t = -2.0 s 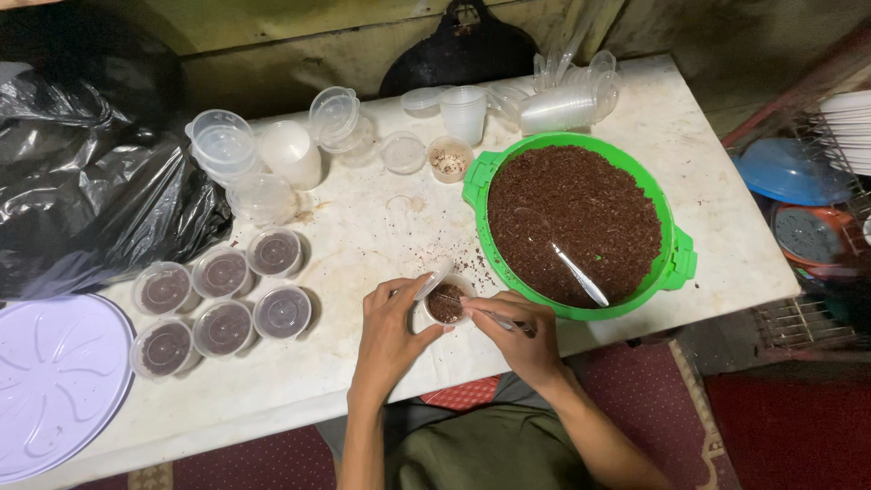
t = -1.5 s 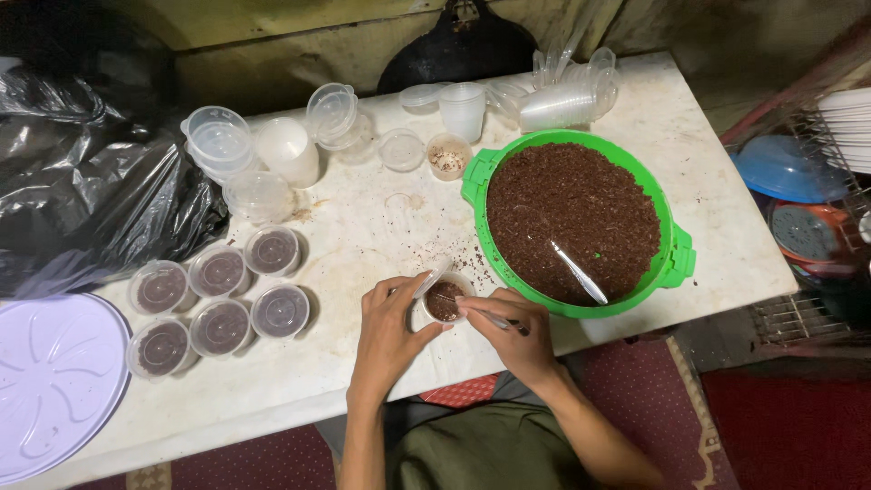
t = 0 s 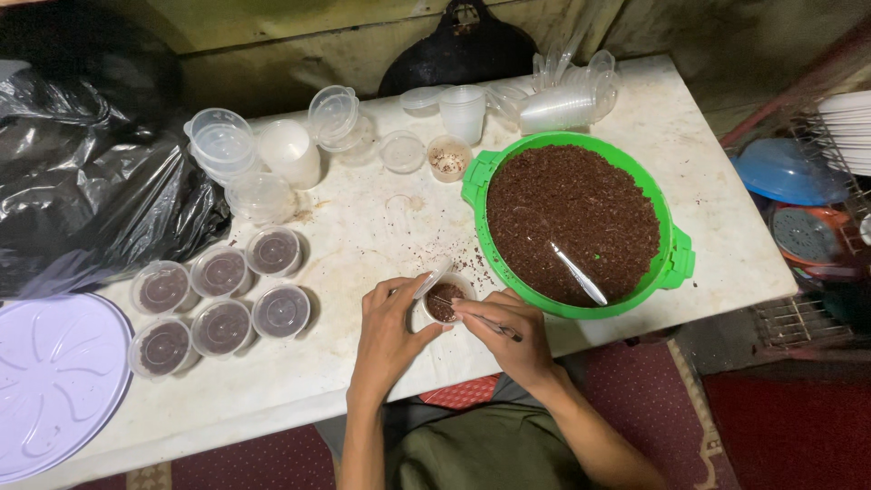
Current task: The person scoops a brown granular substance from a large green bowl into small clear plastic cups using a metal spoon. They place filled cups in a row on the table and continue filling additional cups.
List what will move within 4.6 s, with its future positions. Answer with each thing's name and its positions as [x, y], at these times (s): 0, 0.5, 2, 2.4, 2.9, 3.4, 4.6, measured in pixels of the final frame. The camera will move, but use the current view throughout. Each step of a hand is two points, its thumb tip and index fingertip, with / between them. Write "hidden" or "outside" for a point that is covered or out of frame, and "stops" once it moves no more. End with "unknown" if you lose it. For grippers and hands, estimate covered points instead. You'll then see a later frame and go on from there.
metal tweezers: [485, 321] [495, 316] [486, 319] [488, 317] [498, 311] [496, 312] [506, 315]
left hand: [447, 330]/[432, 275] [446, 329]/[431, 274] [451, 328]/[433, 272] [451, 329]/[433, 272] [451, 328]/[431, 271] [451, 328]/[431, 271] [454, 325]/[421, 258]
right hand: [461, 310]/[451, 306] [472, 311]/[463, 304] [463, 312]/[456, 306] [465, 309]/[458, 302] [474, 300]/[471, 292] [473, 306]/[472, 298] [482, 313]/[483, 302]

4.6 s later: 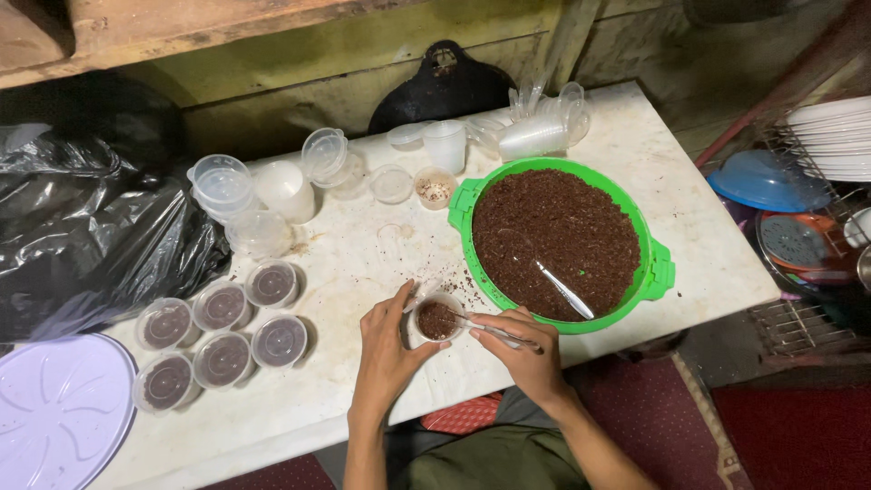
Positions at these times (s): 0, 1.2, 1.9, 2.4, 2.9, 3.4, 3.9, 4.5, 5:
metal tweezers: [495, 332] [493, 341] [618, 273] [615, 252] [620, 250] [633, 260] [614, 272] [501, 321] [491, 328]
right hand: [473, 332]/[473, 320] [472, 340]/[471, 324] [603, 271]/[606, 256] [600, 250]/[605, 237] [601, 243]/[598, 237] [616, 252]/[614, 245] [597, 265]/[595, 258] [480, 322]/[476, 317] [467, 334]/[467, 315]

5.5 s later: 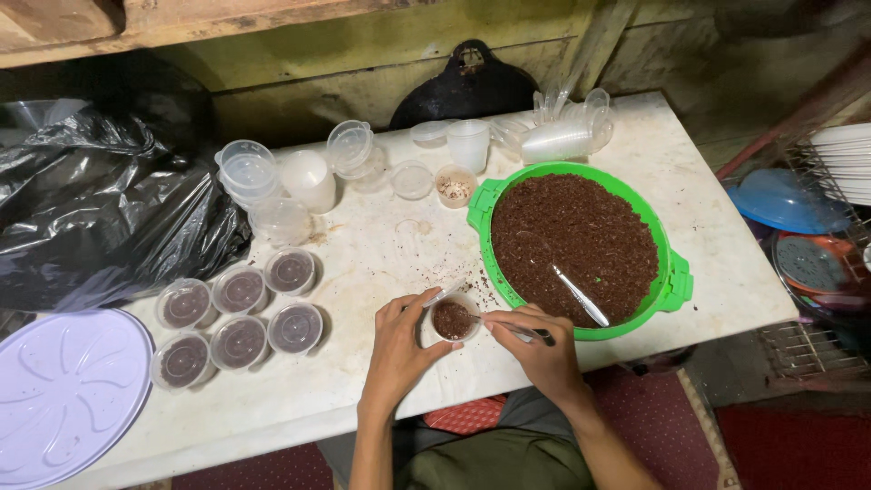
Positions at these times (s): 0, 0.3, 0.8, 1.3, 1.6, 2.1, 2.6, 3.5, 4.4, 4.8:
right hand: [490, 326]/[485, 323] [478, 329]/[474, 320] [487, 331]/[483, 322] [481, 328]/[471, 319] [484, 322]/[473, 313] [483, 321]/[470, 312] [477, 323]/[465, 315] [476, 333]/[466, 329] [483, 328]/[473, 322] [489, 323]/[479, 315]

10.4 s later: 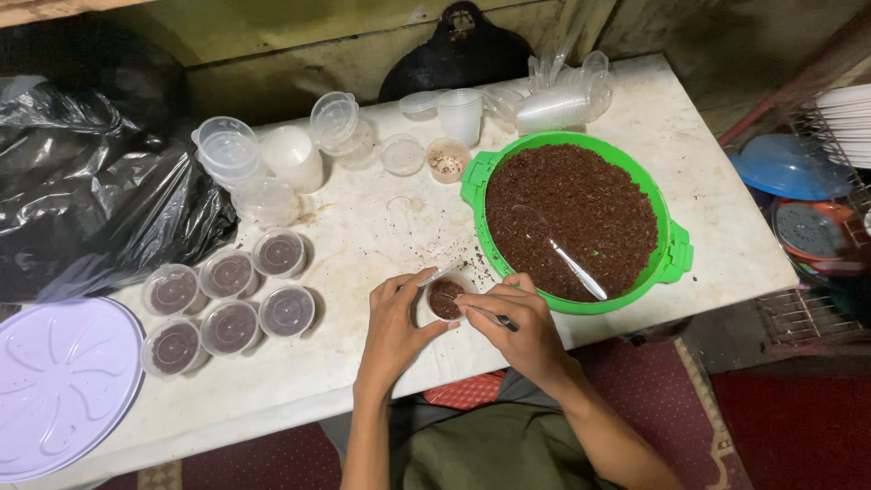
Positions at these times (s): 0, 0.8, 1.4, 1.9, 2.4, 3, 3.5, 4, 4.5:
metal tweezers: [485, 313] [520, 314] [509, 319] [506, 314] [500, 316] [490, 315] [501, 309] [498, 317] [489, 320]
right hand: [470, 308]/[457, 301] [501, 311]/[498, 301] [487, 315]/[485, 305] [486, 307]/[483, 302] [478, 310]/[472, 304] [468, 306]/[458, 303] [478, 307]/[476, 293] [477, 310]/[467, 303] [469, 309]/[461, 306]

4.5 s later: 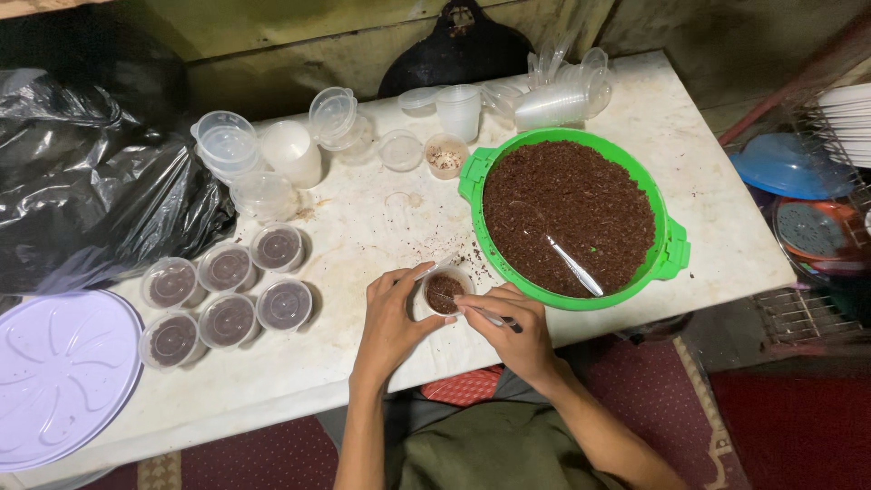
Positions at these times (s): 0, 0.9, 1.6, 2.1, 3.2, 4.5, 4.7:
metal tweezers: [485, 313] [514, 302] [632, 210] [618, 196] [627, 228] [499, 305] [503, 306]
right hand: [465, 303]/[457, 300] [489, 298]/[486, 290] [617, 203]/[623, 193] [595, 192]/[594, 184] [607, 219]/[606, 215] [473, 305]/[473, 291] [476, 304]/[474, 290]

